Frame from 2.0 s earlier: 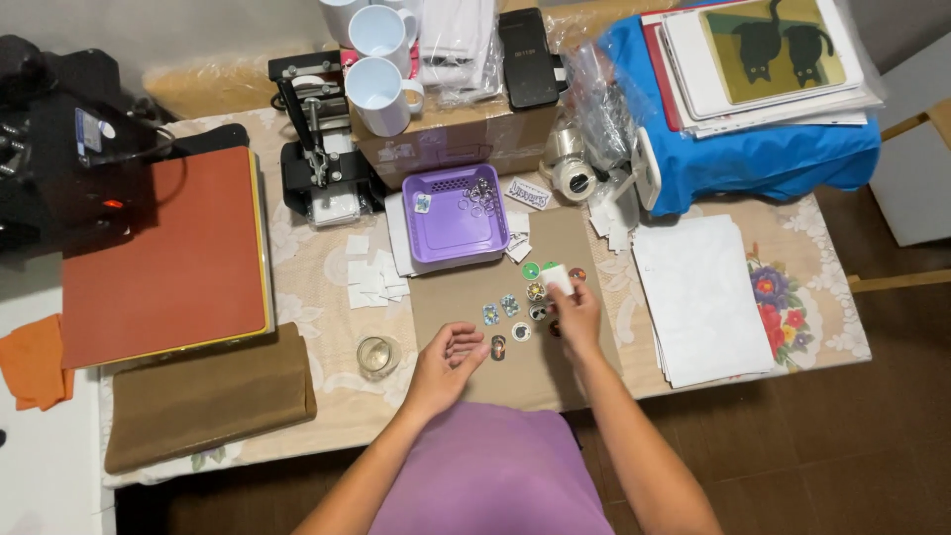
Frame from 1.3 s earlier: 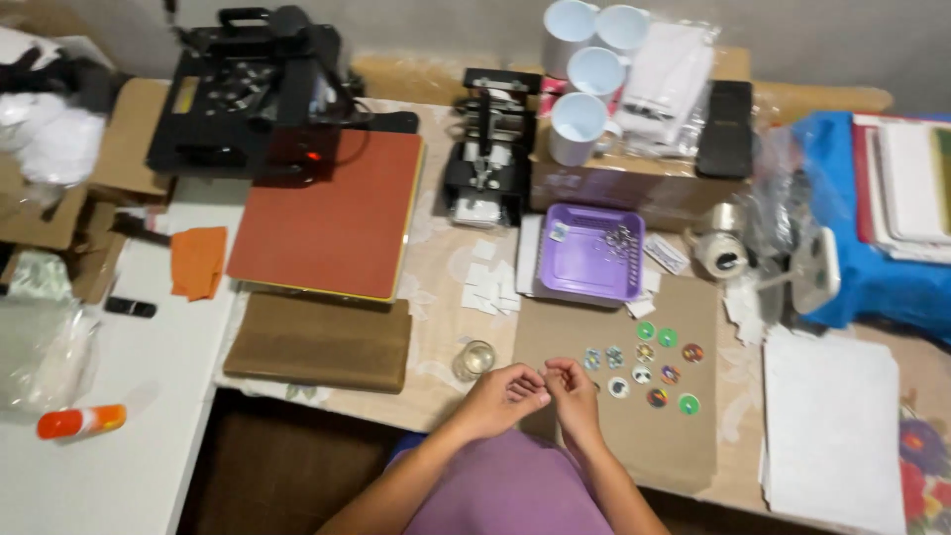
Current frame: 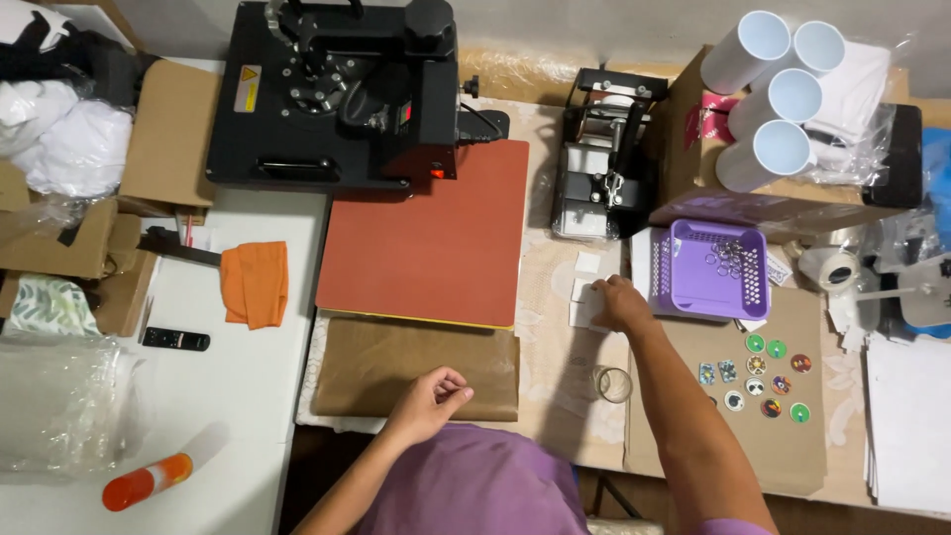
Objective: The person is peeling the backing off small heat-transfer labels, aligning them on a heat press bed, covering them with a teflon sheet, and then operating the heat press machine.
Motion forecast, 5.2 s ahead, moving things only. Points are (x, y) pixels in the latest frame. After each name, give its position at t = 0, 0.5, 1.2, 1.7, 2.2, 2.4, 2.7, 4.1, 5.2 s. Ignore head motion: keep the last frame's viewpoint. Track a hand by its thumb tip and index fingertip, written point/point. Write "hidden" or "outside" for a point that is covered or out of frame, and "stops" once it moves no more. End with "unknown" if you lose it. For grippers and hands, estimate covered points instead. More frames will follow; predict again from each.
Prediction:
small white label: hidden hidden (483, 267) (425, 256) (429, 253) (429, 254) (424, 247) (404, 242) (404, 242)
left hand: (469, 395)/(464, 387) (511, 387)/(506, 379) (464, 359)/(462, 351) (415, 331)/(411, 326) (432, 275)/(415, 260) (442, 272)/(416, 259) (438, 262)/(413, 260) (428, 351)/(416, 330) (426, 374)/(423, 362)
right hand: (594, 322)/(594, 289) (599, 315)/(597, 290) (484, 265)/(484, 255) (592, 309)/(596, 291) (601, 330)/(609, 299) (594, 328)/(606, 298) (581, 315)/(602, 288) (597, 324)/(605, 292) (520, 227)/(525, 223)

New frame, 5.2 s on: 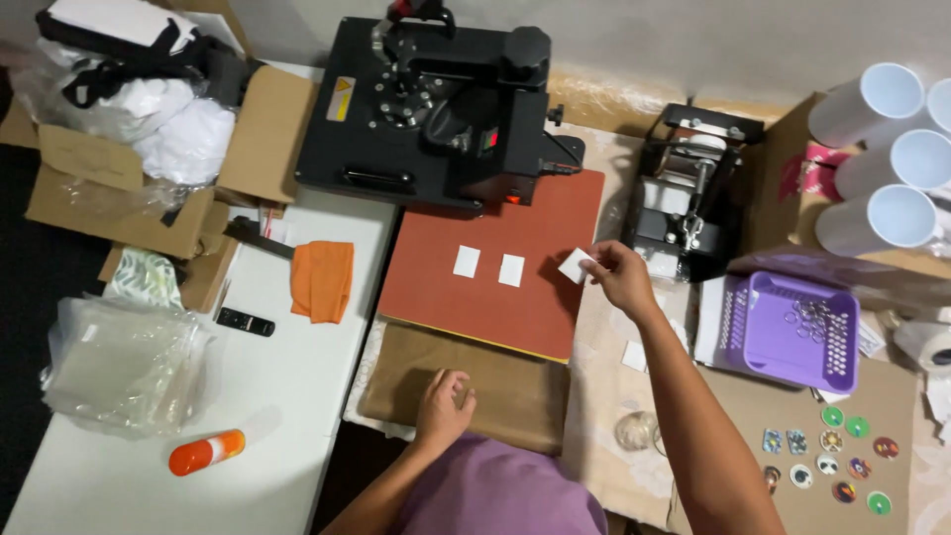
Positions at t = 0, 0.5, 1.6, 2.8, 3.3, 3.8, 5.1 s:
small white label: (575, 266) (496, 223) (496, 223) hidden hidden hidden hidden
brown teflon sheet: (468, 386) (468, 386) (454, 393) (495, 281) (492, 280) (488, 275) hidden
black swing-away heat press: (416, 113) (416, 113) (416, 113) (416, 113) (416, 113) (416, 113) (480, 243)
left hand: (469, 393)/(467, 381) (411, 385)/(407, 378) (343, 369)/(350, 366) (408, 242)/(397, 218) (404, 238)/(395, 222) (380, 227)/(366, 213) (444, 291)/(445, 266)
right hand: (582, 260)/(588, 256) (521, 235)/(531, 223) (576, 419)/(571, 425) (606, 242)/(610, 243) (608, 234)/(613, 226) (591, 261)/(611, 248) (540, 321)/(581, 277)

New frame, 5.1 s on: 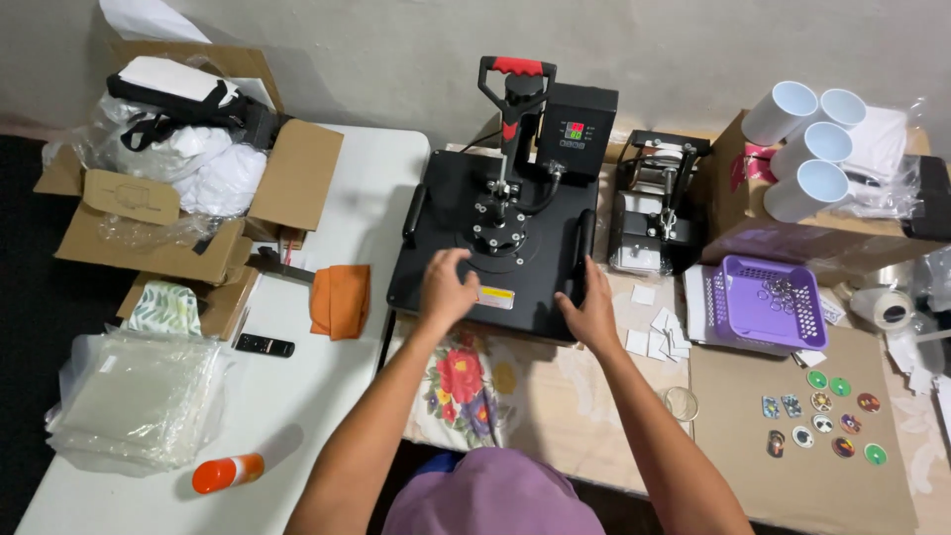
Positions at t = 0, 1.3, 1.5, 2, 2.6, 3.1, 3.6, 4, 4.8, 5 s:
left hand: (471, 277)/(471, 256) (445, 341)/(440, 318) (463, 337)/(462, 317) (530, 147)/(532, 82) (568, 83)/(536, 87) stops
right hand: (558, 297)/(588, 255) (555, 172)/(585, 140) (557, 174)/(583, 149) (579, 244)/(607, 220) (579, 235)/(604, 217) stops

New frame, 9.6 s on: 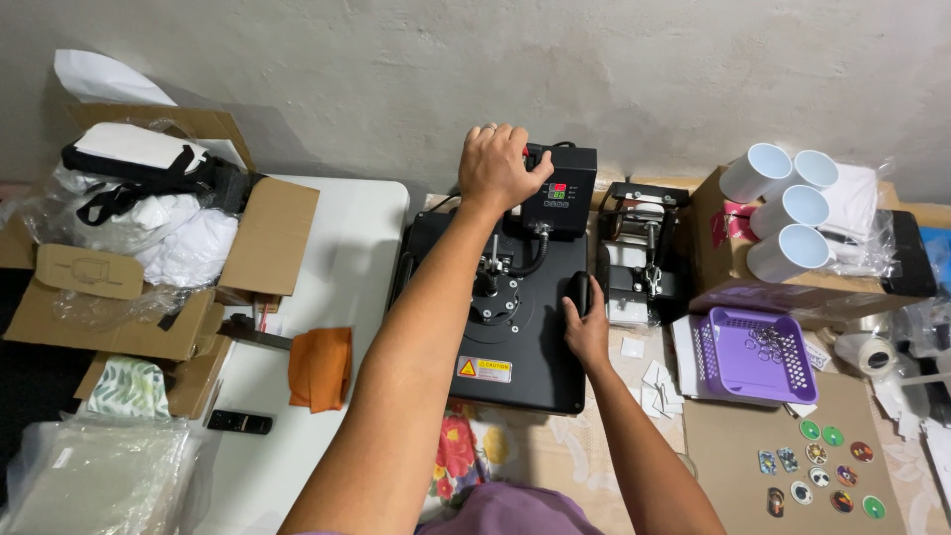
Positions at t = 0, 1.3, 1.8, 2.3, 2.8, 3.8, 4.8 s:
left hand: (548, 159)/(520, 159) (548, 159)/(519, 159) (549, 158)/(519, 160) (548, 158)/(520, 159) (549, 158)/(520, 159) (549, 158)/(520, 160) (515, 399)/(501, 397)

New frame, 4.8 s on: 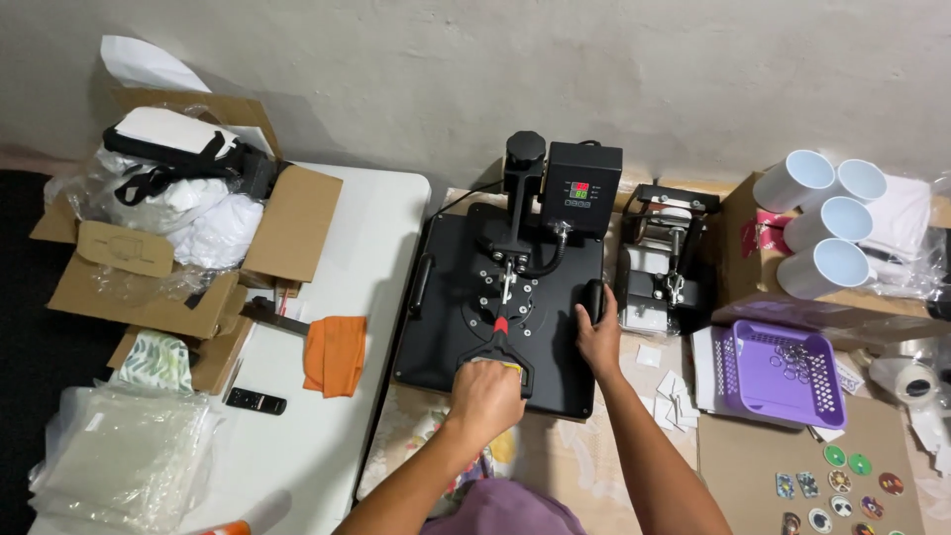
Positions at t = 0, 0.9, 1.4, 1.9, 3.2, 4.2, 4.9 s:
left hand: (521, 399)/(507, 395) (518, 383)/(507, 385) (525, 379)/(509, 380) (527, 377)/(511, 381) (523, 379)/(511, 387) stops
right hand: (580, 304)/(605, 284) (581, 309)/(607, 292) (581, 313)/(606, 294) (583, 316)/(607, 296) stops

